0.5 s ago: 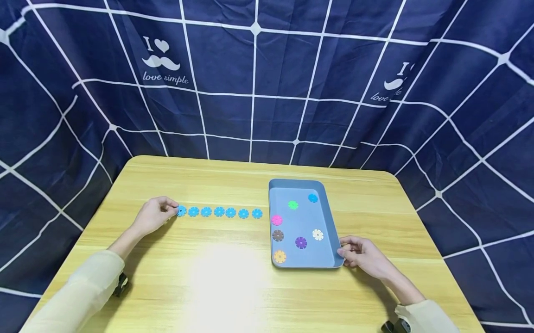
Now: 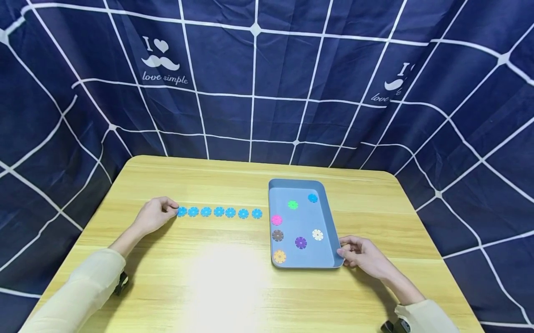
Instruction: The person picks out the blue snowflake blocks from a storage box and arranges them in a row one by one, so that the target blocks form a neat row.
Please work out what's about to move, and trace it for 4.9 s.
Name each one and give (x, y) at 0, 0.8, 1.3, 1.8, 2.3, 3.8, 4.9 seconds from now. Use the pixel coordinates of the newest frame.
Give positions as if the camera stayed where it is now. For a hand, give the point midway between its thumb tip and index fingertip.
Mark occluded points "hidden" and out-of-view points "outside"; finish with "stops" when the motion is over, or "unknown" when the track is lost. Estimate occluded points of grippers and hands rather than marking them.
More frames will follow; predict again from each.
left hand: (183, 210) (207, 202) (243, 201) (277, 202) (300, 204) (319, 201) (316, 203)

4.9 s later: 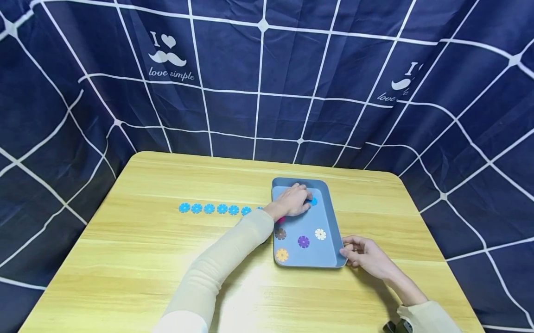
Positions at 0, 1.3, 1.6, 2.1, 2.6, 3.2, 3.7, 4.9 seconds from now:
blue snowflake block: (313, 201) (310, 203) (309, 203) (305, 202) (298, 200) (275, 200) (250, 202) (172, 199)
left hand: (320, 203) (319, 203) (317, 201) (313, 200) (305, 199) (281, 199) (254, 201) (175, 198)

